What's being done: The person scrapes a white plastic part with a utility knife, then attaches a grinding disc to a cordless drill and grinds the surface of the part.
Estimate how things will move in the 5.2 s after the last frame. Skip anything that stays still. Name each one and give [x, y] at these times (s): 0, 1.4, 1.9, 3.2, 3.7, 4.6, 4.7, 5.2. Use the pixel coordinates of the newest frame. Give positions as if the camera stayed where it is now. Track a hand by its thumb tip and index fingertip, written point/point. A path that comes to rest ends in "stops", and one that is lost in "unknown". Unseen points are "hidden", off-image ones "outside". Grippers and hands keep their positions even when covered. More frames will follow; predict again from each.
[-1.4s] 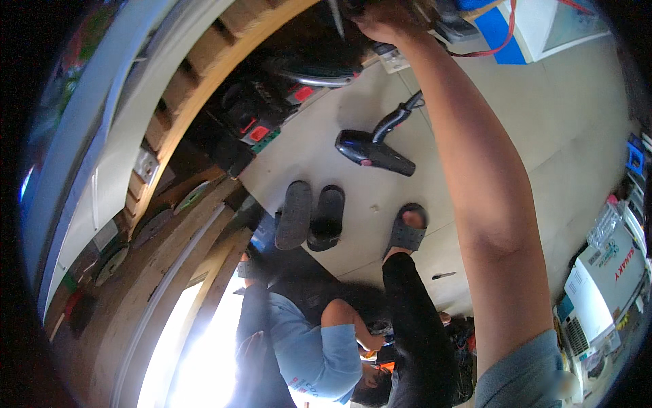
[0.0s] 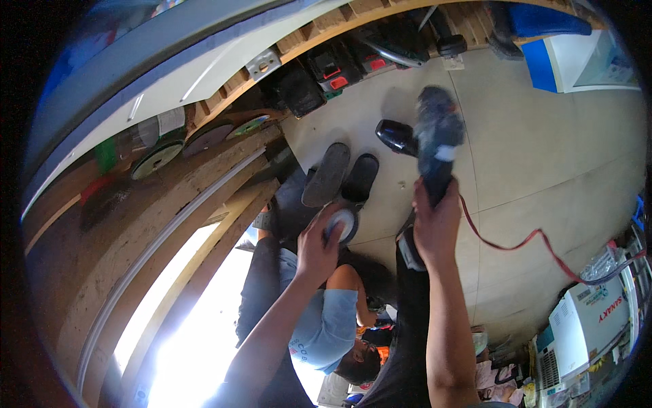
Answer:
cordless angle grinder: [436, 168] [321, 266] [317, 265] [325, 264] [327, 265] [324, 272] [322, 269] [309, 287]
grey abrasive disc: [342, 225] [333, 258] [330, 254] [334, 252] [335, 253] [329, 265] [329, 266] [325, 274]
black and red battery pack: hidden [376, 138] [401, 175] hidden hidden hidden hidden hidden
black and red battery pack: [371, 57] [371, 57] [371, 57] [371, 57] [407, 51] [413, 55] [422, 76] [458, 226]
left hand: [341, 229]/[330, 206] [331, 254]/[331, 251] [322, 251]/[323, 249] [330, 249]/[331, 249] [333, 249]/[334, 248] [334, 262]/[331, 256] [334, 262]/[330, 256] [319, 280]/[317, 268]
right hand: [421, 181]/[431, 181] [373, 183]/[409, 100] [390, 198]/[419, 154] [371, 81]/[388, 51] [396, 65]/[428, 46] [399, 77]/[434, 56] [406, 93]/[440, 75] [446, 244]/[477, 221]

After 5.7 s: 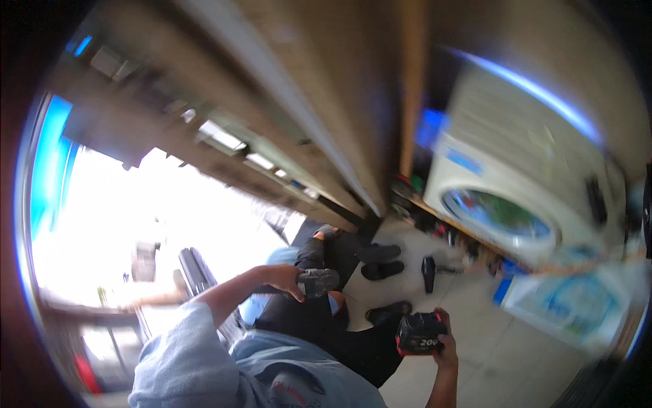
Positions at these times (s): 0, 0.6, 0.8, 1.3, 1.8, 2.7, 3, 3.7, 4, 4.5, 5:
cordless angle grinder: [314, 283] [238, 288] [225, 243] [225, 183] [222, 240] [128, 213] [131, 218] [103, 221] [108, 212] [110, 191] [112, 186]
grey abrasive disc: hidden hidden hidden hidden hidden [129, 198] [130, 208] [104, 215] [107, 210] [110, 189] [112, 184]
black and red battery pack: [421, 334] [255, 284] [201, 247] [224, 194] [206, 196] [167, 178] [136, 181] [115, 183] [112, 183] [109, 177] [111, 173]
left hand: [300, 301]/[303, 285] [251, 298]/[243, 296] [236, 252]/[229, 255] [225, 192]/[220, 198] [227, 246]/[223, 255] [123, 215]/[128, 207] [126, 219]/[131, 212] [105, 215]/[106, 220] [109, 208]/[109, 211] [110, 187]/[110, 191] [112, 182]/[113, 185]
right hand: [436, 337]/[435, 311] [282, 282]/[272, 240] [230, 256]/[227, 214] [245, 212]/[246, 190] [231, 216]/[226, 184] [180, 184]/[184, 158] [144, 185]/[150, 168] [121, 184]/[123, 178] [117, 185]/[118, 177] [115, 180]/[113, 175] [116, 175]/[114, 171]

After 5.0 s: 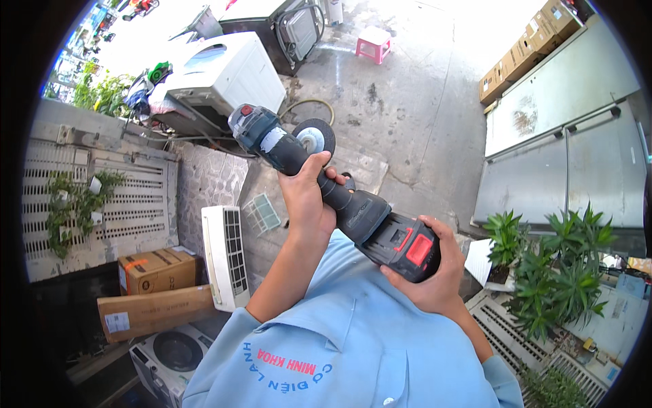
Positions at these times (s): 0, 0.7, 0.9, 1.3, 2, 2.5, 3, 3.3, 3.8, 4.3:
cordless angle grinder: [306, 171] outside outside outside outside outside outside [384, 0] outside outside
grey abrasive disc: [313, 141] outside outside outside outside outside outside outside outside outside
black and red battery pack: [405, 248] [416, 24] [408, 4] outside outside outside outside [392, 4] outside outside
left hand: [328, 151]/[311, 148] outside outside outside outside outside outside outside outside outside
right hand: [388, 268]/[423, 220] [412, 29]/[422, 11] [405, 14]/[412, 0] outside outside outside outside outside outside outside

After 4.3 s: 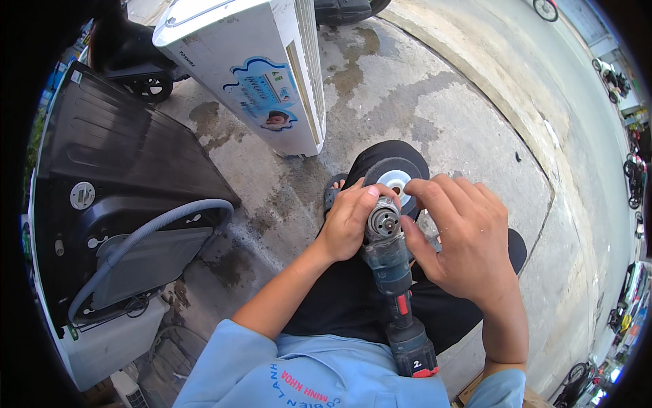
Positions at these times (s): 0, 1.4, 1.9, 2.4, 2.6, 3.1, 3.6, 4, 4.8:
cordless angle grinder: [394, 277] [389, 272] [391, 275] [390, 274] [389, 273] [388, 270] [386, 270] [393, 286] [392, 292]
grey abrasive disc: [394, 186] [394, 186] [394, 186] [394, 186] [394, 186] [394, 186] [328, 153] [375, 227] [375, 224]
black and red battery pack: [417, 362] hidden [421, 360] [413, 355] [408, 354] [416, 345] [418, 346] [414, 345] [406, 342]
round metal lock nut: [384, 221] hidden hidden [371, 220] [381, 234] [402, 262] [422, 229] hidden hidden
left hand: [372, 186]/[394, 202] [373, 206]/[381, 190] [365, 187]/[386, 197] [366, 185]/[382, 202] [366, 185]/[386, 197] [358, 181]/[381, 197] [332, 180]/[311, 138] [363, 234]/[369, 188] [358, 250]/[360, 194]
right hand: [416, 219]/[413, 189] [379, 237]/[375, 206] [387, 238]/[380, 209] [381, 236]/[384, 213] [389, 241]/[362, 225] [389, 275]/[403, 241] [425, 232]/[429, 218] [399, 208]/[404, 232] [395, 207]/[392, 205]

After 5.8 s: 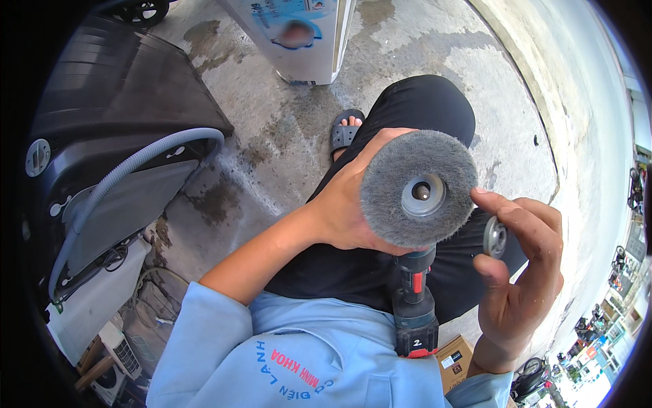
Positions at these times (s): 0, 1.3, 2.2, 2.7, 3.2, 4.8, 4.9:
round metal lock nut: [495, 238] [421, 193] [429, 194] [422, 196] [423, 194] [426, 214] [430, 214]
left hand: [410, 250]/[430, 153] [409, 248]/[427, 150] [414, 250]/[429, 145] [412, 252]/[428, 140] [407, 257]/[422, 142] [419, 269]/[426, 151] [418, 271]/[427, 151]
right hand: [464, 258]/[502, 207] [445, 213]/[446, 193] [467, 229]/[452, 203] [439, 212]/[442, 188] [446, 216]/[452, 196] [448, 219]/[459, 207] [448, 222]/[463, 210]

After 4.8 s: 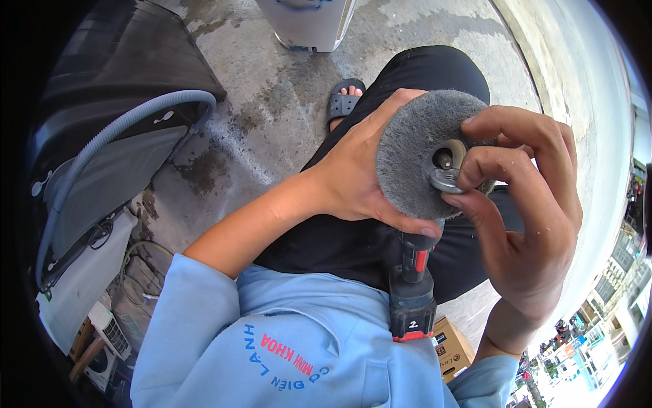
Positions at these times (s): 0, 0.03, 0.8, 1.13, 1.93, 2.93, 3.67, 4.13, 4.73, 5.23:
round metal lock nut: [447, 182] [452, 183] [455, 159] [454, 171] [442, 157] [443, 153] [439, 155] [440, 155] [443, 153] [437, 152]
left hand: [428, 243]/[442, 118] [427, 245]/[443, 118] [414, 223]/[440, 105] [418, 230]/[441, 104] [417, 224]/[441, 108] [417, 218]/[441, 102] [417, 218]/[443, 102] [418, 223]/[446, 107] stops
right hand: [468, 190]/[486, 177] [469, 194]/[490, 181] [481, 177]/[480, 160] [478, 183]/[474, 162] [462, 179]/[464, 154] [496, 204]/[470, 149] [489, 216]/[470, 160] [479, 215]/[465, 157] [475, 217]/[464, 162] [462, 180]/[453, 153]

